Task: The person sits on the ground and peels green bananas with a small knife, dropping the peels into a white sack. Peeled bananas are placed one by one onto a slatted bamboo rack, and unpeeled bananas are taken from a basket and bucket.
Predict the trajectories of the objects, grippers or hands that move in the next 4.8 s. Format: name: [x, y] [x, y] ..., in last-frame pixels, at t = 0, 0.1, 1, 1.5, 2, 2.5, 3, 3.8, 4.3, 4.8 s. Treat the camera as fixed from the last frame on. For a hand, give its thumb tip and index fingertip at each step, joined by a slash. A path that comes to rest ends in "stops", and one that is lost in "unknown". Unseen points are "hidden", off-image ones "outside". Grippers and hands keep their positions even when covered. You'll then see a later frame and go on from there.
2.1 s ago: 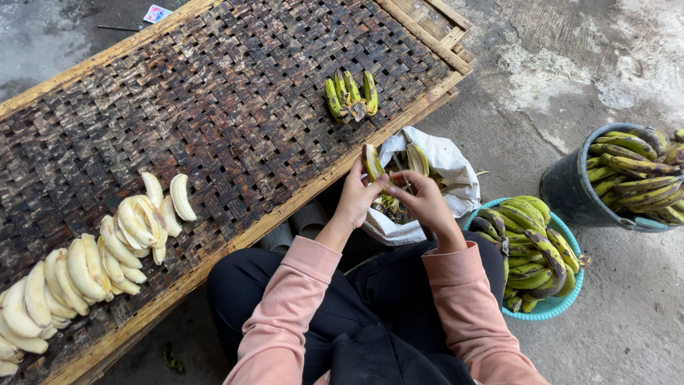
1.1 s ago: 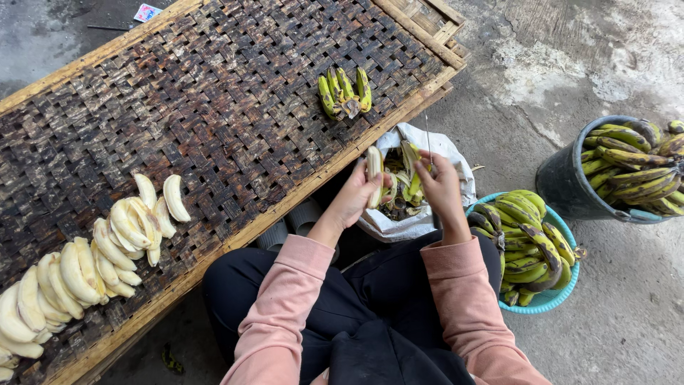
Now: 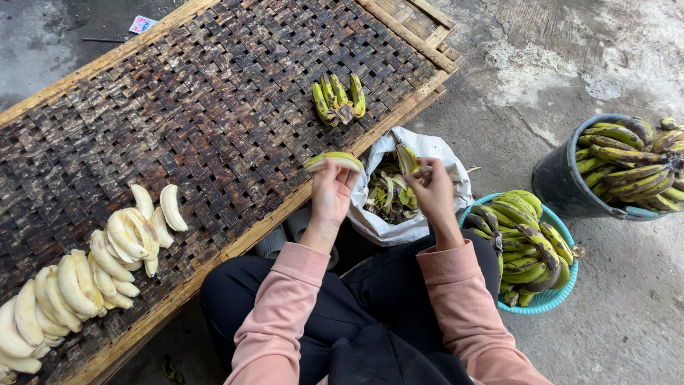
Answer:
knife: hidden hidden [419, 165] [338, 196] [329, 207] [356, 228] hidden hidden [434, 142] [427, 142]
small banana: [333, 160] [349, 166] [380, 175] [312, 173] [316, 176] [343, 189] [342, 186] [157, 220] stops
small banana: [357, 95] [357, 95] [357, 95] [357, 95] [357, 95] [357, 95] [357, 95] [357, 95] [357, 88] [354, 71]
left hand: [330, 160]/[336, 156] [356, 168]/[351, 162] [379, 186]/[377, 159] [287, 160]/[301, 154] [287, 154]/[305, 149] [315, 161]/[333, 161] [356, 167]/[352, 161] [346, 143]/[334, 109] [353, 104]/[356, 72] [362, 85]/[342, 68]
right hand: [405, 174]/[417, 160] [392, 187]/[396, 167] [404, 169]/[399, 158] [349, 216]/[345, 181] [342, 223]/[334, 189] [350, 206]/[344, 174] [360, 194]/[363, 158] [412, 168]/[432, 140] [434, 162]/[453, 139] [426, 161]/[445, 140]

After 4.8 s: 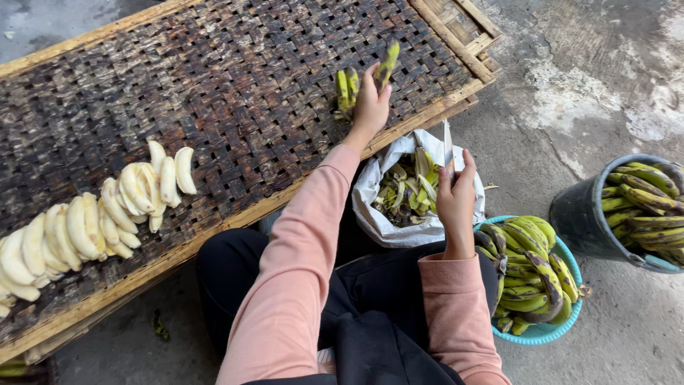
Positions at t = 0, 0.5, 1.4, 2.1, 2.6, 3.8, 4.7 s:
knife: [448, 150] [409, 183] [420, 186] [427, 176] [451, 188] [447, 166] [433, 162]
small banana: [387, 64] [356, 152] [389, 171] [400, 195] [346, 148] [395, 185] [404, 192]
left hand: [392, 80]/[375, 60] [370, 168]/[377, 153] [389, 175]/[396, 159] [399, 181]/[406, 175] [326, 146]/[336, 135] [401, 190]/[410, 181] [396, 175]/[406, 174]
right hand: [443, 169]/[467, 150] [410, 184]/[410, 153] [433, 174]/[406, 182] [406, 178]/[411, 168] [432, 179]/[433, 174] [451, 188]/[453, 184] [411, 163]/[411, 164]

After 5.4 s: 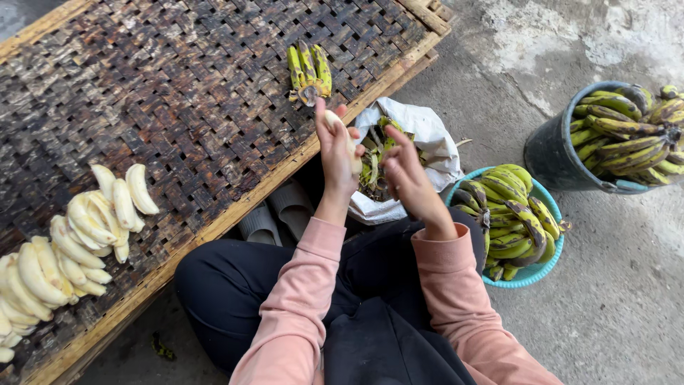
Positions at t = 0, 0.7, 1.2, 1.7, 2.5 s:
knife: [379, 148] [352, 169] [349, 149] [366, 141] [388, 129]
small banana: [343, 139] [341, 136] [363, 167] [347, 170] hidden
left hand: [332, 123]/[330, 105] [308, 104]/[325, 102] [334, 125]/[354, 127] [342, 145]/[348, 136] [160, 127]/[133, 120]
right hand: [389, 162]/[391, 131] [370, 186]/[362, 154] [373, 175]/[366, 143] [358, 177]/[352, 146] [391, 155]/[399, 124]

